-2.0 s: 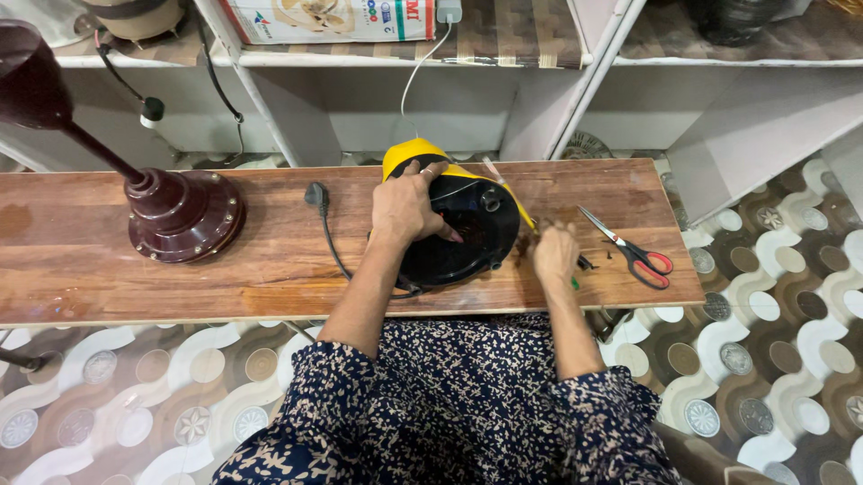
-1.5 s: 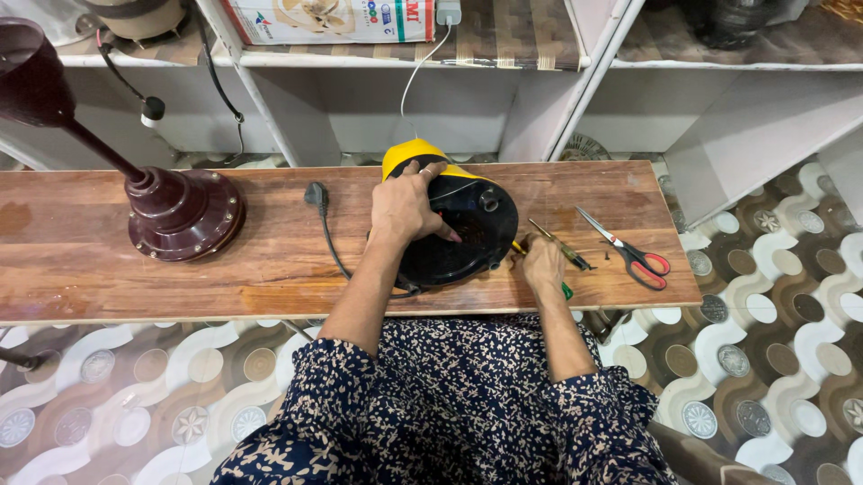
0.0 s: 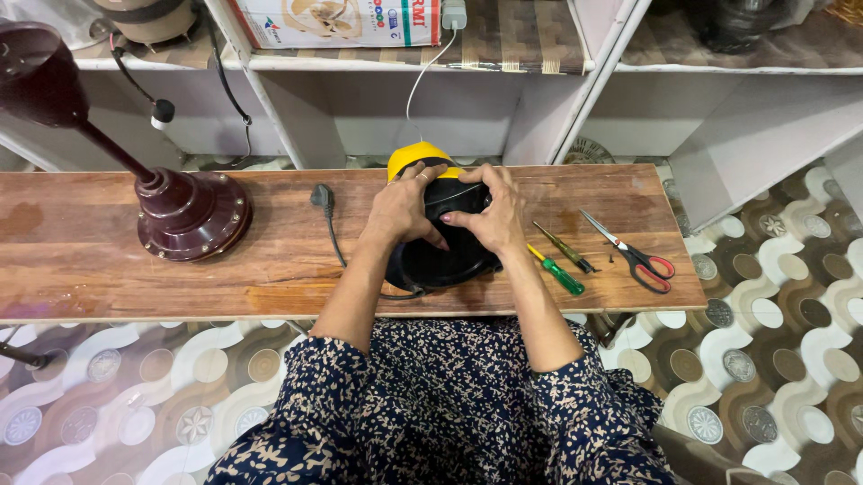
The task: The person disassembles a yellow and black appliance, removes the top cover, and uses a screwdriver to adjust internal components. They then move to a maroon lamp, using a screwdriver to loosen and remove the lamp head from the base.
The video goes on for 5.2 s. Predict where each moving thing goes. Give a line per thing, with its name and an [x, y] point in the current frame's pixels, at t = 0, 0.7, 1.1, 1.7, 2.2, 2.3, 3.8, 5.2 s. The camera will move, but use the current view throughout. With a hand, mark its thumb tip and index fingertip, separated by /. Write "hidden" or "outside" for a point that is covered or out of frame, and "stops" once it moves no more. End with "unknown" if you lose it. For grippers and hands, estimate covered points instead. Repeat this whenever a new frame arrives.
left hand: [439, 250]/[442, 165] [441, 250]/[442, 166] [439, 249]/[441, 163] [380, 164]/[404, 183] [397, 180]/[424, 194] [393, 183]/[419, 186] [401, 215]/[374, 182] [456, 278]/[390, 186]
right hand: [445, 220]/[466, 180] [446, 221]/[468, 178] [457, 220]/[466, 175] [483, 237]/[463, 170] [490, 241]/[472, 172] [492, 242]/[474, 173] [506, 235]/[503, 185] [504, 202]/[493, 202]

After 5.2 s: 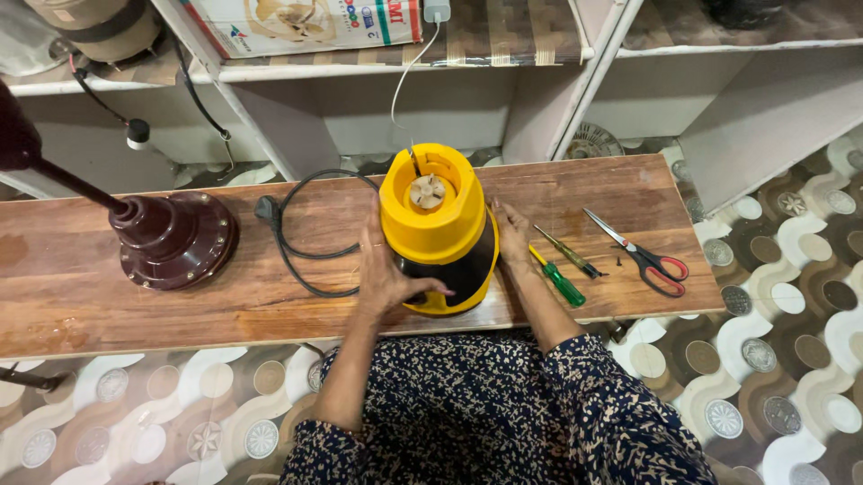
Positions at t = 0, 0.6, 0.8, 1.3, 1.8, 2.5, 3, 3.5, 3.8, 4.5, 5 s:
yellow and black blender base: [437, 229] [429, 229] [445, 220] [458, 205] [456, 211] stops
black power cord with plug: [307, 252] [307, 252] [307, 252] [307, 252] [309, 248] [296, 226] [296, 195] [315, 198] [326, 212] [322, 245] [336, 278]
left hand: [446, 292]/[369, 200] [428, 296]/[360, 229] [451, 288]/[375, 231] [471, 277]/[388, 226] [386, 260]/[364, 225] [349, 220]/[347, 213] [349, 173]/[348, 149] [351, 185]/[354, 170] [375, 229]/[358, 230] [399, 288]/[373, 271] [444, 309]/[413, 262]
right hand: [496, 203]/[484, 203] [493, 237]/[493, 227] [507, 227]/[506, 219] [517, 230]/[523, 218] [517, 235]/[518, 229] [516, 234]/[519, 230] [517, 236]/[521, 230] [517, 234]/[515, 230] [513, 239]/[521, 228] [518, 236]/[516, 230] [425, 312]/[424, 245]

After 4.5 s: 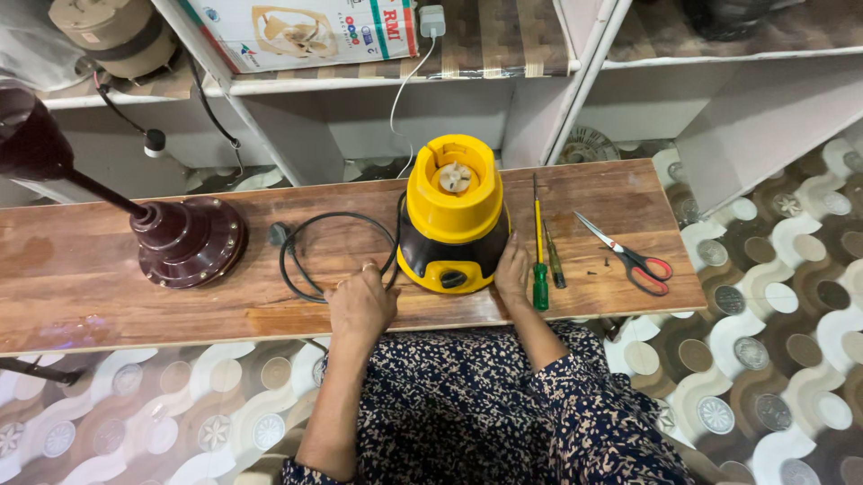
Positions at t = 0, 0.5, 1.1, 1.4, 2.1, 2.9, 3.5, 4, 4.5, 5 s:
black power cord with plug: [324, 249] [335, 279] [387, 240] [385, 252] [396, 238] [390, 247] [398, 282] [451, 220] [457, 249] [453, 247]
left hand: [397, 289]/[372, 273] [437, 308]/[408, 264] [398, 224]/[381, 215] [455, 149]/[427, 139] [431, 144]/[424, 146] [392, 260]/[388, 262] [380, 298]/[383, 287] [420, 184]/[409, 184] [453, 133]/[439, 130] [409, 168]/[406, 172]
right hand: [512, 238]/[511, 233] [419, 310]/[417, 249] [484, 235]/[467, 239] [492, 229]/[487, 239] [499, 213]/[500, 227] [482, 236]/[503, 225] [415, 289]/[413, 277] [498, 230]/[485, 235] [507, 222]/[507, 240] [511, 200]/[518, 201]

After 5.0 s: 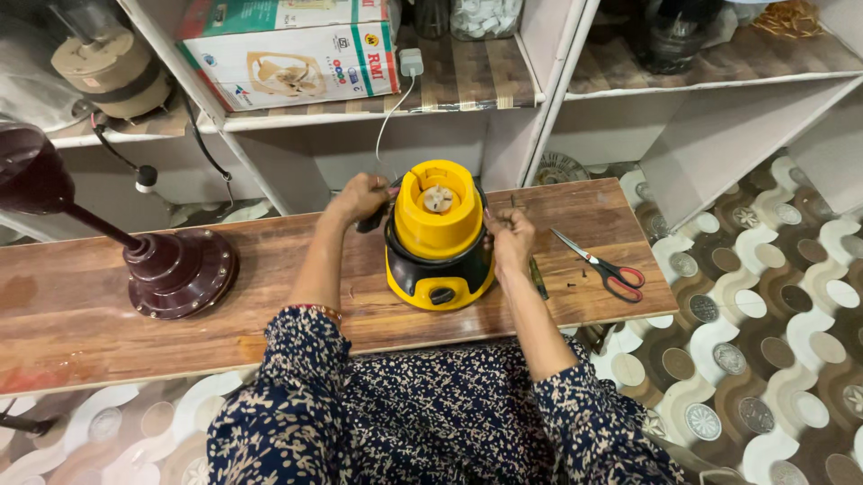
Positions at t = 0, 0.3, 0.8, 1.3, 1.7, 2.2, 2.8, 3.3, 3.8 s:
left hand: [389, 192]/[387, 196] [389, 187]/[387, 175] [431, 267]/[373, 204] [464, 257]/[381, 215] stops
right hand: [486, 216]/[492, 216] [479, 203]/[479, 196] [446, 173]/[424, 175] [452, 167]/[434, 163] [452, 171]/[452, 171] [446, 171]/[452, 171] [444, 174]/[450, 172] [443, 176]/[447, 161] [447, 174]/[452, 158]

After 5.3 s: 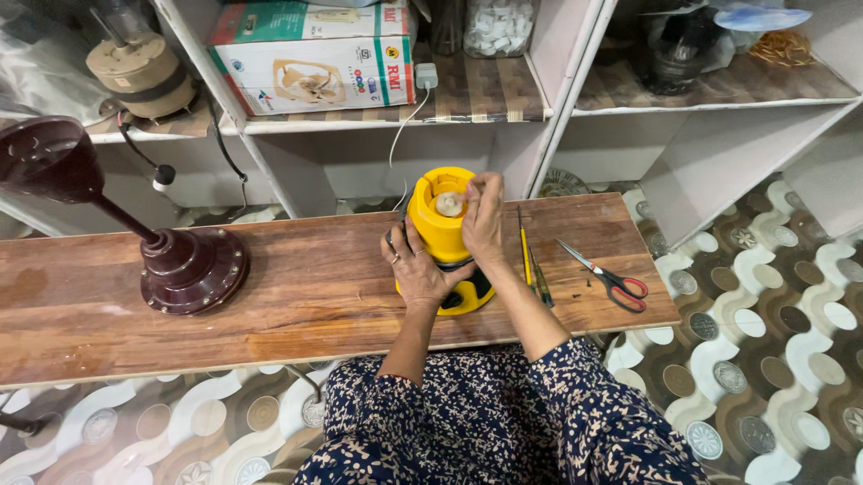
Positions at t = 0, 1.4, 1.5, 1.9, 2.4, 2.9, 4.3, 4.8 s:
dark tester screwdriver: [541, 278] [541, 278] [541, 278] [541, 278] [541, 278] [541, 277] [478, 178] [470, 195]
left hand: [479, 266]/[406, 220] [480, 267]/[403, 222] [479, 266]/[404, 220] [473, 257]/[404, 220] [481, 252]/[400, 198] [484, 236]/[423, 195] stops
right hand: [472, 185]/[475, 178] [467, 184]/[470, 171] [470, 184]/[474, 181] [477, 185]/[478, 184] [569, 233]/[573, 232] [532, 290]/[549, 281] [494, 182]/[504, 163] [490, 204]/[500, 192]

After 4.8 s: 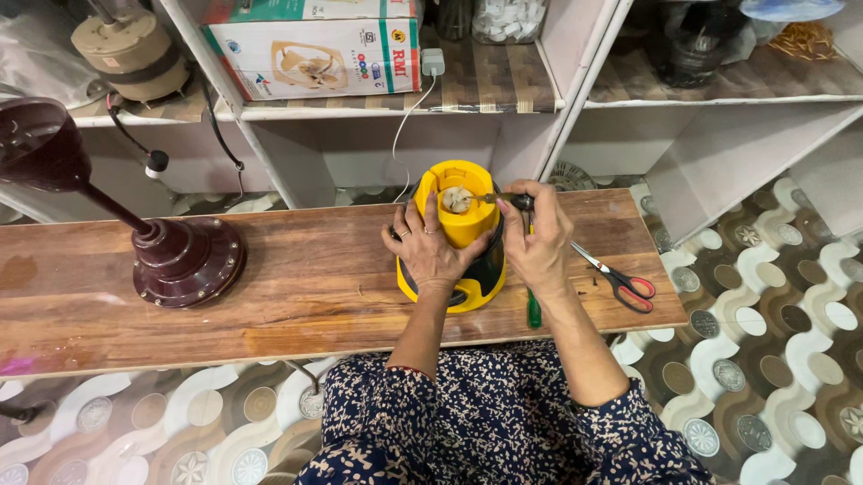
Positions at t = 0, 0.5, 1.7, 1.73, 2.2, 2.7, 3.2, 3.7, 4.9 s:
dark tester screwdriver: [502, 199] [492, 208] [520, 164] [521, 165] [507, 179] [500, 179] [494, 189] [505, 187] [517, 184]
right hand: [507, 201]/[518, 189] [495, 210]/[506, 197] [503, 165]/[512, 164] [502, 166]/[510, 166] [487, 174]/[498, 172] [477, 176]/[497, 176] [475, 184]/[492, 180] [490, 179]/[496, 182] [491, 172]/[505, 176]

